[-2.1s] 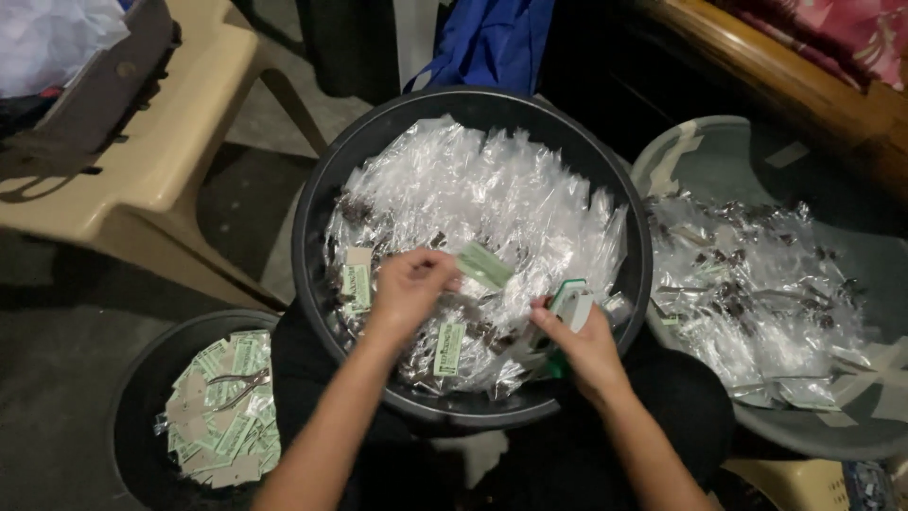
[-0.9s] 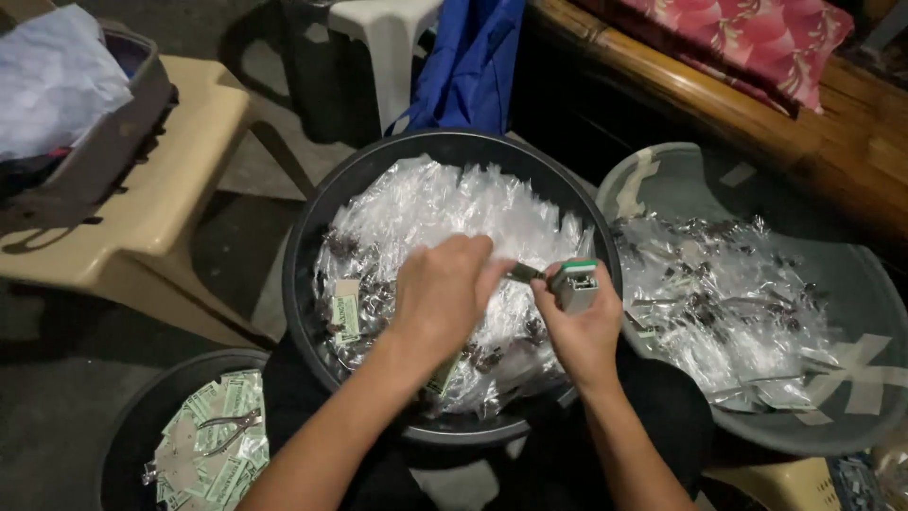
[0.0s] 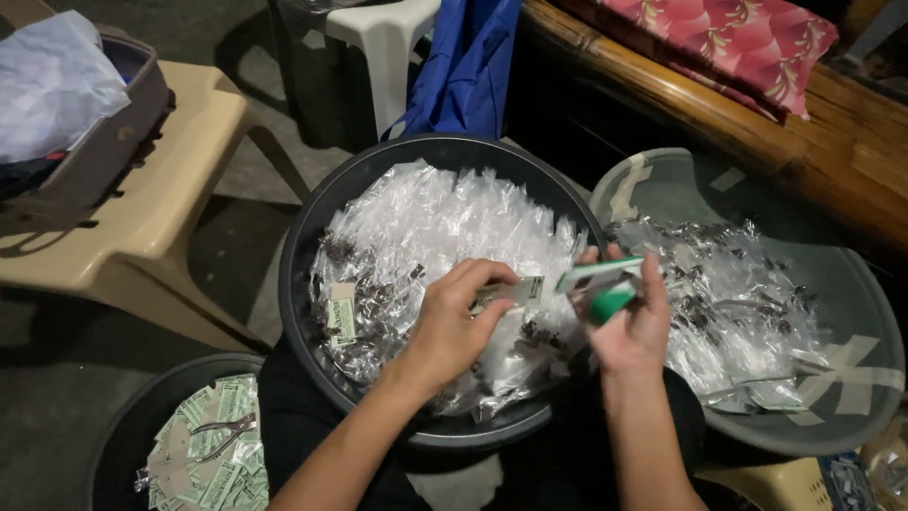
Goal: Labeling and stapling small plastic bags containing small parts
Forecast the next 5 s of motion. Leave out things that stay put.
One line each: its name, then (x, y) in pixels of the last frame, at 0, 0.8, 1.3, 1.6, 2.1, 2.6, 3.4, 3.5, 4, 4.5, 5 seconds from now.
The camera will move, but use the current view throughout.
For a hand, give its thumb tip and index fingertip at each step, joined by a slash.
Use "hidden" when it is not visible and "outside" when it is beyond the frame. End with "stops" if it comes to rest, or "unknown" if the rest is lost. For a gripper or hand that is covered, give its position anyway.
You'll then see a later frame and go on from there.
green and grey stapler: (603, 282) (564, 270) (657, 270) (711, 294) (661, 296) (635, 313) (627, 291) (630, 293) (640, 295) (557, 286) (588, 325)
green cardboard label: (512, 291) (525, 305) (592, 254) (642, 268) (590, 278) (567, 304) (554, 293) (556, 294) (531, 303) (518, 332) (537, 321)
bunch of clear bags with dark parts: (514, 341) (524, 352) (558, 290) (588, 304) (552, 319) (541, 341) (525, 344) (526, 347) (520, 351) (523, 367) (515, 365)
left hand: (514, 307)/(521, 282) (527, 323)/(531, 304) (538, 262)/(529, 254) (511, 291)/(500, 301) (510, 303)/(497, 273) (501, 253)/(503, 253) (538, 298)/(546, 288) (539, 306)/(555, 301) (513, 313)/(509, 301) (529, 338)/(524, 327) (521, 324)/(516, 304)
right hand: (647, 257)/(616, 254) (554, 242)/(549, 273) (604, 271)/(629, 257) (654, 291)/(690, 282) (602, 303)/(626, 290) (586, 322)/(597, 311) (569, 304)/(599, 285) (574, 302)/(603, 285) (631, 267)/(629, 272) (539, 267)/(545, 297) (552, 340)/(570, 318)

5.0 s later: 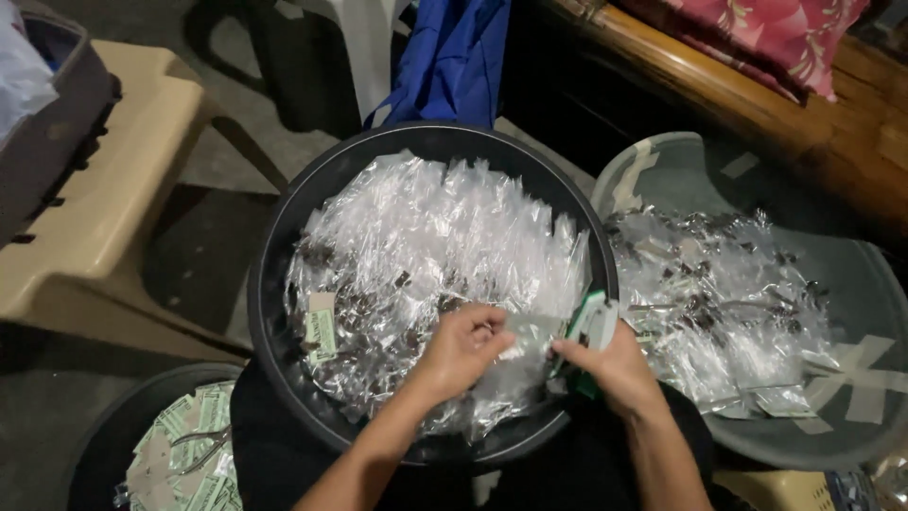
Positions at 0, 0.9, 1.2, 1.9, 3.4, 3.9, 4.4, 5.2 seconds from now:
green and grey stapler: (587, 335) (639, 315) (604, 287) (667, 333) (567, 276) (583, 310) (547, 324) (579, 331)
green cardboard label: (532, 332) (565, 303) (536, 262) (556, 310) (513, 311) (518, 289) (494, 315) (524, 344)
bunch of clear bags with dark parts: (508, 380) (538, 341) (530, 334) (517, 395) (522, 374) (515, 351) (484, 370) (509, 383)
left hand: (514, 339)/(509, 315) (504, 212)/(485, 224) (548, 293)/(526, 300) (579, 402)/(603, 349) (514, 335)/(502, 315) (541, 379)/(472, 271) (469, 344)/(472, 321) (516, 382)/(522, 328)
right hand: (549, 352)/(568, 326) (593, 313)/(616, 301) (551, 293)/(572, 288) (592, 332)/(634, 311) (551, 248)/(552, 270) (529, 320)/(559, 299) (527, 329)/(540, 321) (552, 357)/(562, 321)

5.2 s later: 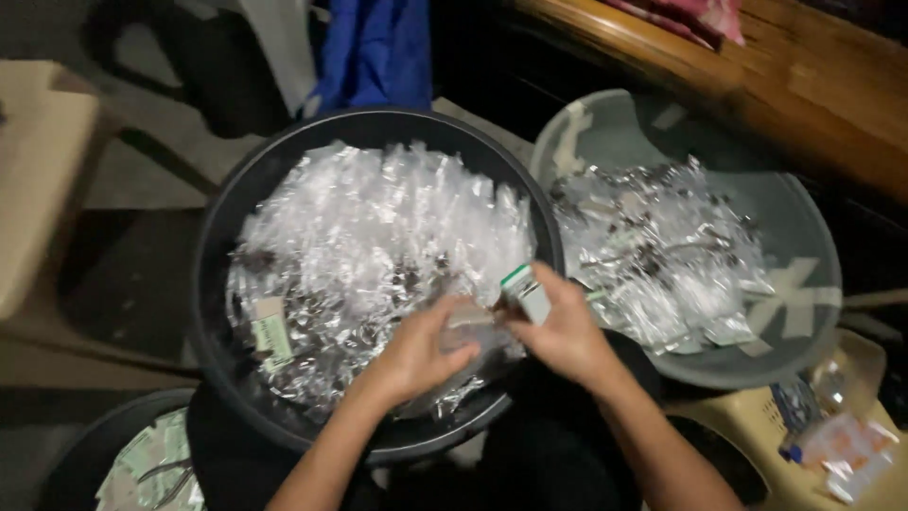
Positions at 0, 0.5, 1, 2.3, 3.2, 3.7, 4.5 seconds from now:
green and grey stapler: (525, 295) (773, 121) (662, 268) (560, 277) (528, 286) (531, 277) (491, 266)
green cardboard label: (271, 331) (271, 331) (275, 331) (497, 279) (426, 295) (444, 293) (449, 323)
bunch of clear bags with dark parts: (465, 356) (689, 139) hidden hidden hidden hidden hidden
bunch of clear bags with dark parts: hidden hidden hidden (366, 303) (429, 317) (437, 357) (458, 368)
left hand: (473, 355)/(472, 301) (274, 350)/(273, 333) (246, 332)/(268, 345) (365, 292)/(351, 293) (431, 302)/(411, 236) (431, 316)/(437, 298) (463, 334)/(451, 318)
right hand: (503, 325)/(507, 288) (748, 113)/(772, 115) (672, 261)/(666, 265) (515, 288)/(537, 268) (460, 300)/(490, 277) (468, 287)/(496, 259) (473, 247)/(483, 271)

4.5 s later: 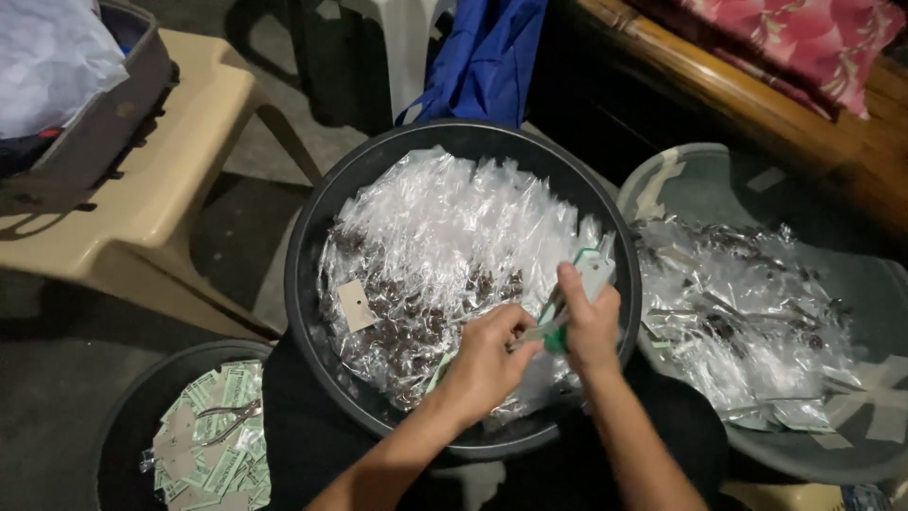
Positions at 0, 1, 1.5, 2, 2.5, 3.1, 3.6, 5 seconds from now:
green and grey stapler: (576, 291) (613, 275) (622, 238) (636, 261) (573, 241) (694, 271) (635, 283) (613, 240)
green cardboard label: (529, 336) (550, 271) (533, 234) (548, 265) (522, 297) (627, 241) (562, 268) (552, 274)
bunch of clear bags with dark parts: (531, 380) (550, 319) (528, 294) (523, 344) (535, 356) (582, 272) (549, 311) (534, 345)
left hand: (541, 349)/(533, 332) (456, 213)/(445, 228) (516, 262)/(486, 205) (527, 282)/(545, 269) (538, 306)/(530, 294) (502, 244)/(491, 242) (487, 222)/(475, 237) (539, 288)/(553, 271)
right hand: (563, 270)/(566, 295) (565, 289)/(583, 275) (560, 242)/(584, 230) (569, 270)/(600, 263) (557, 219)/(561, 248) (637, 271)/(673, 263) (575, 292)/(599, 280) (599, 210)/(587, 237)

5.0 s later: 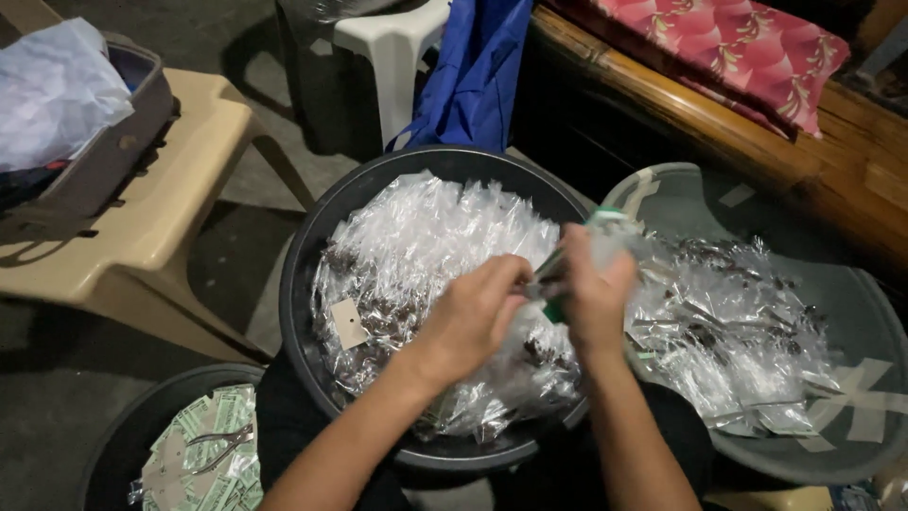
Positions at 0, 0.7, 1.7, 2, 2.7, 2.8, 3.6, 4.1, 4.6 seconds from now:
green and grey stapler: (589, 253) (566, 258) (554, 250) (559, 269) (587, 289) (568, 303) (542, 325) (555, 312) (546, 313)
green cardboard label: (535, 287) (507, 292) (510, 294) (509, 299) (497, 288) (503, 292) (500, 292) (501, 285) (505, 309)
bunch of clear bags with dark parts: (521, 355) (502, 353) (517, 357) (510, 358) (503, 352) (501, 353) (499, 364) (495, 345) (488, 364)
left hand: (523, 300)/(535, 284) (502, 309)/(498, 299) (518, 314)/(512, 300) (513, 321)/(510, 304) (483, 300)/(462, 280) (491, 301)/(463, 279) (487, 323)/(485, 276) (485, 300)/(455, 249) (496, 323)/(487, 271)
right hand: (574, 226)/(566, 250) (551, 231)/(549, 259) (544, 219)/(546, 247) (545, 244)/(550, 262) (532, 288)/(560, 289) (521, 308)/(543, 302) (510, 317)/(529, 312) (512, 325)/(534, 321) (521, 319)/(536, 313)

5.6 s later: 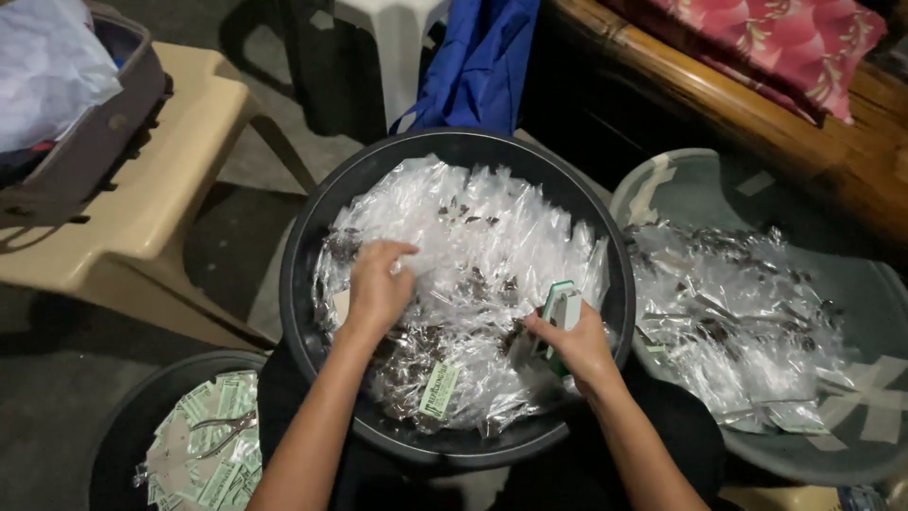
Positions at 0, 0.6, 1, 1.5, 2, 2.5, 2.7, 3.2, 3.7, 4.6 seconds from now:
green and grey stapler: (558, 318) (520, 290) (571, 294) (582, 307) (585, 294) (617, 281) (662, 270) (693, 280) (841, 137) (785, 308)
green cardboard label: (522, 341) (494, 291) (515, 300) (513, 294) (529, 307) (559, 301) (599, 285) (649, 284) hidden hidden
bunch of clear bags with dark parts: (511, 373) (495, 361) (496, 376) (501, 355) (517, 361) (536, 364) (562, 350) (593, 335) (760, 184) hidden
left hand: (408, 273)/(420, 256) (482, 302)/(486, 307) (504, 296)/(504, 288) (490, 320)/(498, 292) (499, 322)/(500, 319) (551, 396)/(538, 375) (541, 413)/(534, 398) (558, 382)/(559, 347) (523, 347)/(522, 320) (372, 326)/(374, 318)
right hand: (524, 322)/(547, 317) (499, 305)/(510, 291) (519, 311)/(536, 294) (545, 313)/(562, 296) (552, 329)/(574, 291) (584, 326)/(591, 283) (622, 304)/(639, 272) (667, 316)/(653, 269) (851, 163)/(859, 136) (795, 286)/(798, 290)

